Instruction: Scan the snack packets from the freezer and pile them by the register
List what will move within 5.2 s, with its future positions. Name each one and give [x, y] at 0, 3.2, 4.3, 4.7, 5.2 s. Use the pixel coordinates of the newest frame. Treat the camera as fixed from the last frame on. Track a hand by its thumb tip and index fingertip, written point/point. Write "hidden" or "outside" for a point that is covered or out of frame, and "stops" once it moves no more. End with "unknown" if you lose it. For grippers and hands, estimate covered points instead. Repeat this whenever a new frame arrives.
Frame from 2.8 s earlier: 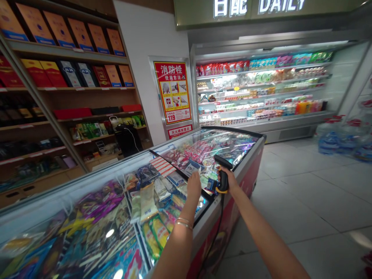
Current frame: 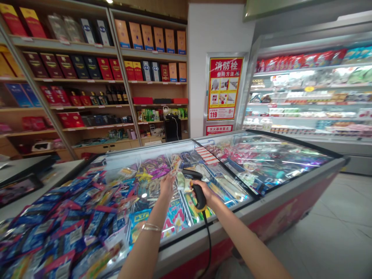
clear and blue packet with yellow snack: [175, 165] [173, 166] [174, 166] [174, 166] [168, 168]

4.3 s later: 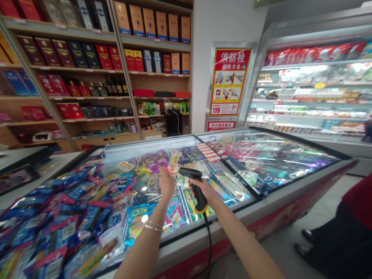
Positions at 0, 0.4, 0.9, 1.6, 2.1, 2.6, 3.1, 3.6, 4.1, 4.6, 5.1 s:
black and yellow barcode scanner: [196, 189] [196, 189] [196, 187] [184, 211] [179, 215] [179, 217] [176, 221] [175, 225] [160, 223] [98, 228] [101, 231]
clear and blue packet with yellow snack: [174, 162] [173, 162] [167, 163] [157, 178] [158, 177] [157, 176] [157, 176] [157, 177] [140, 175] [48, 193] [50, 194]
left hand: [167, 171]/[166, 168] [167, 171]/[167, 169] [163, 171]/[163, 170] [149, 189]/[150, 188] [148, 190]/[150, 188] [147, 191]/[150, 189] [146, 191]/[149, 189] [146, 190]/[148, 189] [124, 186]/[126, 186] [18, 213]/[7, 212] [28, 233]/[23, 222]
right hand: [190, 180]/[191, 183] [190, 179]/[191, 184] [191, 177]/[189, 181] [178, 200]/[177, 204] [173, 203]/[173, 208] [174, 203]/[173, 210] [170, 208]/[170, 213] [168, 210]/[168, 214] [151, 211]/[150, 210] [88, 218]/[85, 221] [91, 223]/[87, 225]

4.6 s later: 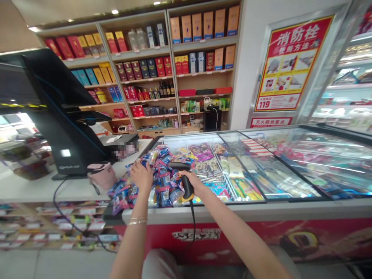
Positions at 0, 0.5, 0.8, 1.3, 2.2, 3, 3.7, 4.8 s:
left hand: [147, 163]/[142, 162] [151, 174]/[146, 169] stops
right hand: [180, 172]/[179, 174] [181, 177]/[177, 178] [179, 179]/[177, 180] stops

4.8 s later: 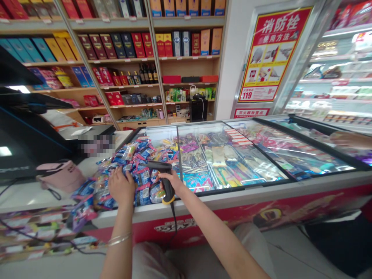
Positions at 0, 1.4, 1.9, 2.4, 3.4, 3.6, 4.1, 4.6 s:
black and yellow barcode scanner: [166, 181] [190, 171] [189, 167] stops
black smartphone: [98, 145] [100, 144] [100, 147] [102, 143] [185, 269] outside [183, 268] [193, 256]
left hand: [128, 171]/[121, 166] [93, 139]/[91, 140] [97, 144]/[92, 144] [98, 137]/[96, 139] [164, 265]/[168, 257] outside/[140, 260] outside/[147, 265] outside/[154, 249]
right hand: [160, 175]/[158, 176] [185, 160]/[192, 166] [188, 159]/[195, 154] [187, 158]/[187, 159] [200, 270]/[200, 256] [198, 270]/[197, 262] [200, 272]/[198, 261] [205, 259]/[206, 249]

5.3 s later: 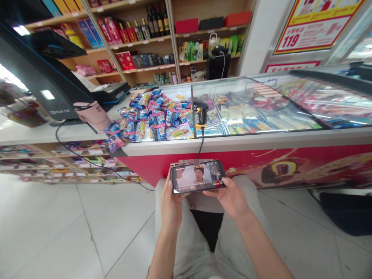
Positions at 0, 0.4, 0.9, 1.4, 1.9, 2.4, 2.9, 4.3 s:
black smartphone: [198, 176] [201, 179] [198, 182] [193, 196] [195, 210] [208, 191] [214, 179] [214, 191]
left hand: [172, 179]/[169, 167] [175, 179]/[172, 168] [175, 171]/[173, 162] [177, 159]/[185, 158] [193, 166]/[198, 166] [181, 171]/[195, 174] [187, 185]/[191, 183] [185, 183]/[189, 181]
right hand: [220, 179]/[214, 176] [212, 191]/[217, 159] [214, 185]/[214, 171] [218, 205]/[207, 190] [196, 220]/[193, 208] [208, 197]/[207, 191] [214, 184]/[212, 180] [216, 194]/[213, 188]

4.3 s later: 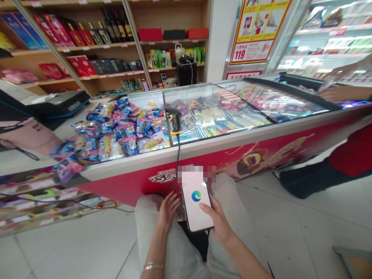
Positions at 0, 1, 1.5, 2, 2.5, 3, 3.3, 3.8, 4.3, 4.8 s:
black smartphone: [197, 200] [200, 202] [194, 207] [194, 208] [197, 202] [199, 199] [198, 199] [198, 203] stops
left hand: [169, 197]/[173, 193] [163, 192]/[171, 194] [172, 177]/[162, 169] [177, 180]/[170, 173] [162, 193]/[163, 189] [172, 197]/[174, 194] [172, 200]/[175, 196] [184, 206]/[188, 201] stops
right hand: [199, 204]/[196, 197] [203, 208]/[198, 199] [197, 212]/[192, 205] [198, 215]/[193, 205] [200, 216]/[196, 198] [201, 221]/[197, 195] [202, 214]/[197, 193] [204, 202]/[197, 191] [204, 190]/[193, 192] [204, 190]/[193, 192]

